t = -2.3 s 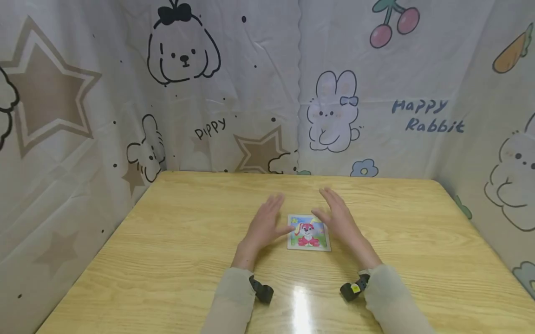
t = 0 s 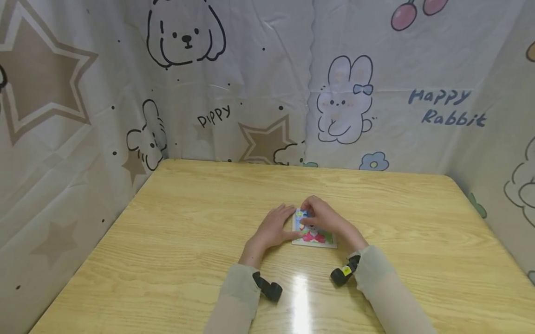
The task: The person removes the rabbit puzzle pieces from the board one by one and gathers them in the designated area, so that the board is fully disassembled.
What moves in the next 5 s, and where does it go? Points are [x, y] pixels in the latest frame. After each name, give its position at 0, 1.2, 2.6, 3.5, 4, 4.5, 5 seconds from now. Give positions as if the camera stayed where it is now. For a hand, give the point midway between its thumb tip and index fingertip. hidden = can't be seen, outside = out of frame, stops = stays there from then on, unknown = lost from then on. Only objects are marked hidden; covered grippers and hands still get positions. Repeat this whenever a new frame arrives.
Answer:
blue puzzle piece with yellow-green sun: [300, 214] [304, 216] [337, 218] [349, 219] [348, 220] [347, 222] hidden
right hand: [300, 213] [307, 210] [339, 214] [350, 215] [348, 215] [343, 213] [322, 212]

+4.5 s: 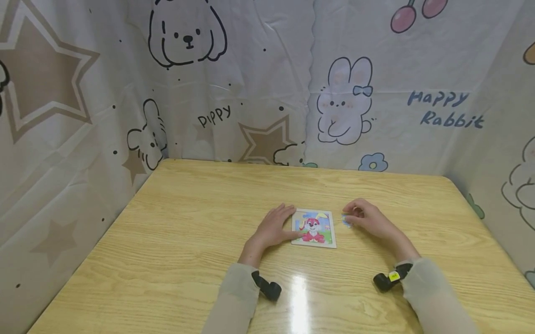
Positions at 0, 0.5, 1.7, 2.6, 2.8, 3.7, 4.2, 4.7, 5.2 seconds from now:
blue puzzle piece with red rabbit head top: [312, 217] [312, 217] [308, 215] [310, 215] [311, 215] [315, 215] [326, 215] [337, 215] [352, 217]
right hand: [342, 213] [322, 212] [305, 215] [306, 213] [309, 211] [315, 208] [324, 209] [337, 210] [351, 210]

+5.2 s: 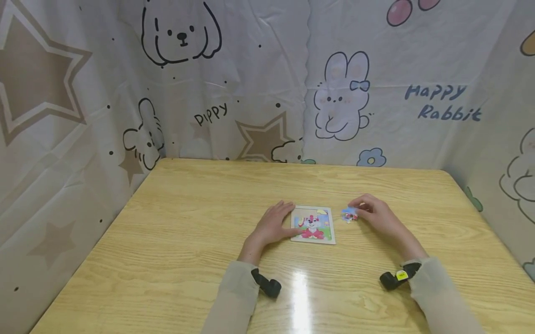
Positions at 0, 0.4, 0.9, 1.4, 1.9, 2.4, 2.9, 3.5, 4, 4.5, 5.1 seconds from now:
blue puzzle piece with red rabbit head top: [350, 213] [358, 214] [364, 215] [365, 215] [364, 215] hidden hidden [366, 215] stops
right hand: [350, 206] [356, 208] [362, 209] [362, 210] [361, 210] [346, 209] [326, 211] [317, 215] [318, 216] [318, 212] [321, 208]

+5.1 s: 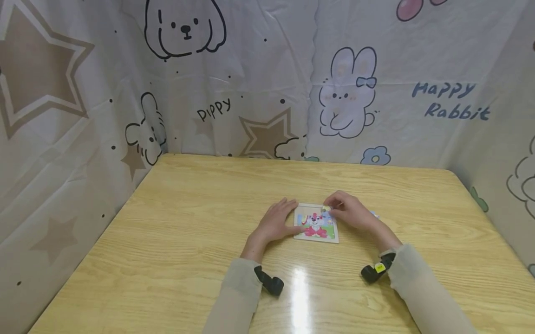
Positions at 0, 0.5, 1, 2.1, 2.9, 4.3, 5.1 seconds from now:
blue puzzle piece with pale yellow cloud: [326, 211] [331, 212] [348, 214] [380, 216] [389, 217] stops
right hand: [324, 206] [330, 204] [346, 205] [377, 207] [384, 209] [330, 209] [302, 216]

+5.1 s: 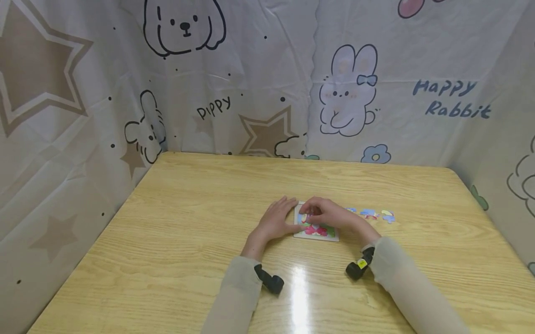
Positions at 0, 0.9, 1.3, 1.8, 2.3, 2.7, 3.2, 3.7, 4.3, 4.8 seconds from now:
light blue puzzle piece with rabbit ear: [301, 218] [302, 217] [309, 218] [325, 219] [338, 221] [346, 223] [353, 225] [354, 226] hidden hidden
right hand: [302, 214] [302, 212] [310, 213] [325, 214] [338, 216] [345, 218] [352, 220] [351, 222] [333, 217] [316, 216]

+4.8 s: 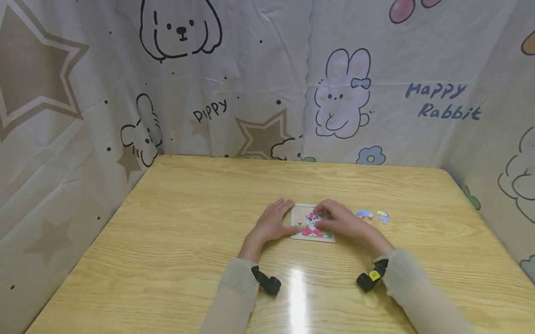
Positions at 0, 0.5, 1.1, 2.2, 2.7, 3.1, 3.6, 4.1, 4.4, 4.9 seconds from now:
puzzle piece with white rabbit face: [312, 221] [311, 221] [311, 220] [331, 220] [351, 221] [360, 226] [369, 227] [370, 228] [370, 229] [368, 234]
right hand: [312, 217] [310, 217] [310, 215] [331, 214] [350, 216] [359, 218] [368, 220] [368, 220] [368, 222] [353, 218]

